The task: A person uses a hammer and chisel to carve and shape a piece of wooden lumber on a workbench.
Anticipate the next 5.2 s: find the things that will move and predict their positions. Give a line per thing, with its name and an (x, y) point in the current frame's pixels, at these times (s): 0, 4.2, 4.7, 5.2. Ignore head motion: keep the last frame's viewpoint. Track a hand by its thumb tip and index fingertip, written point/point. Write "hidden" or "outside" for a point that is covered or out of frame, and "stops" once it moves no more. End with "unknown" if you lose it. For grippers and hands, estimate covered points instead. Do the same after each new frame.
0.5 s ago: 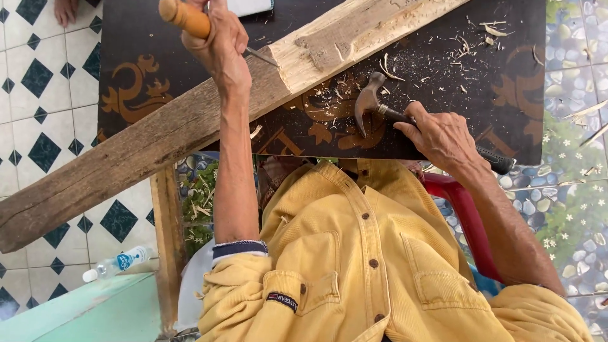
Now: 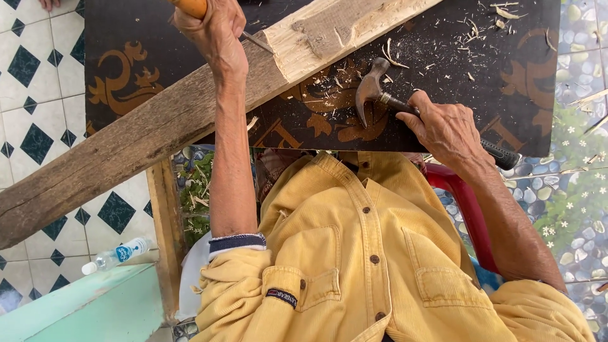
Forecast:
chisel with orange wooden handle: (215, 17) (234, 15) (251, 6) (255, 7)
claw hammer with black grip: (420, 116) hidden hidden outside
left hand: outside/(223, 20) outside outside outside

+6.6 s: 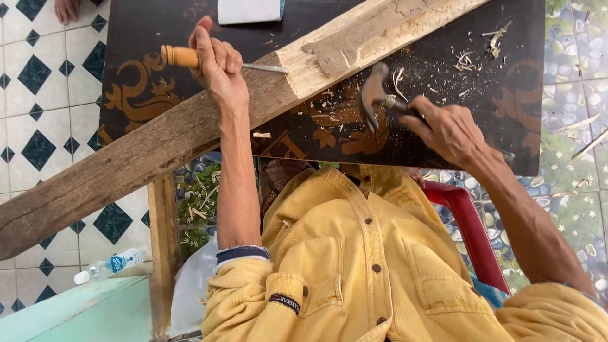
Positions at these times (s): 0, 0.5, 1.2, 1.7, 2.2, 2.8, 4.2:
chisel with orange wooden handle: (220, 63) (267, 48) (239, 36) (254, 35) (234, 57) (238, 48) (274, 40)
claw hammer with black grip: (420, 116) (424, 129) (423, 129) (425, 129) (425, 130) (423, 131) hidden
left hand: (202, 38)/(210, 24) (286, 36)/(280, 40) (251, 17)/(257, 28) (270, 17)/(267, 20) (243, 33)/(233, 19) (249, 23)/(242, 9) (295, 15)/(299, 8)
right hand: (407, 119)/(417, 120) (404, 128)/(412, 120) (401, 128)/(412, 120) (401, 128)/(412, 119) (401, 127)/(412, 119) (400, 129)/(413, 119) outside

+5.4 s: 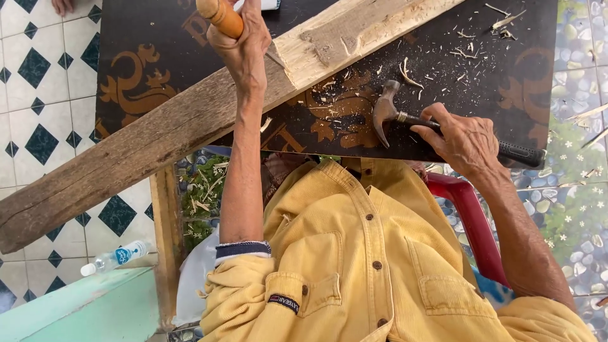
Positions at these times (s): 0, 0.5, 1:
chisel with orange wooden handle: (239, 32) (263, 26) (272, 24)
claw hammer with black grip: (441, 127) (438, 0) (342, 9)
left hand: (253, 11)/outside outside (286, 3)/(288, 12)
right hand: (416, 128)/(429, 116) outside/(447, 14) (329, 12)/outside

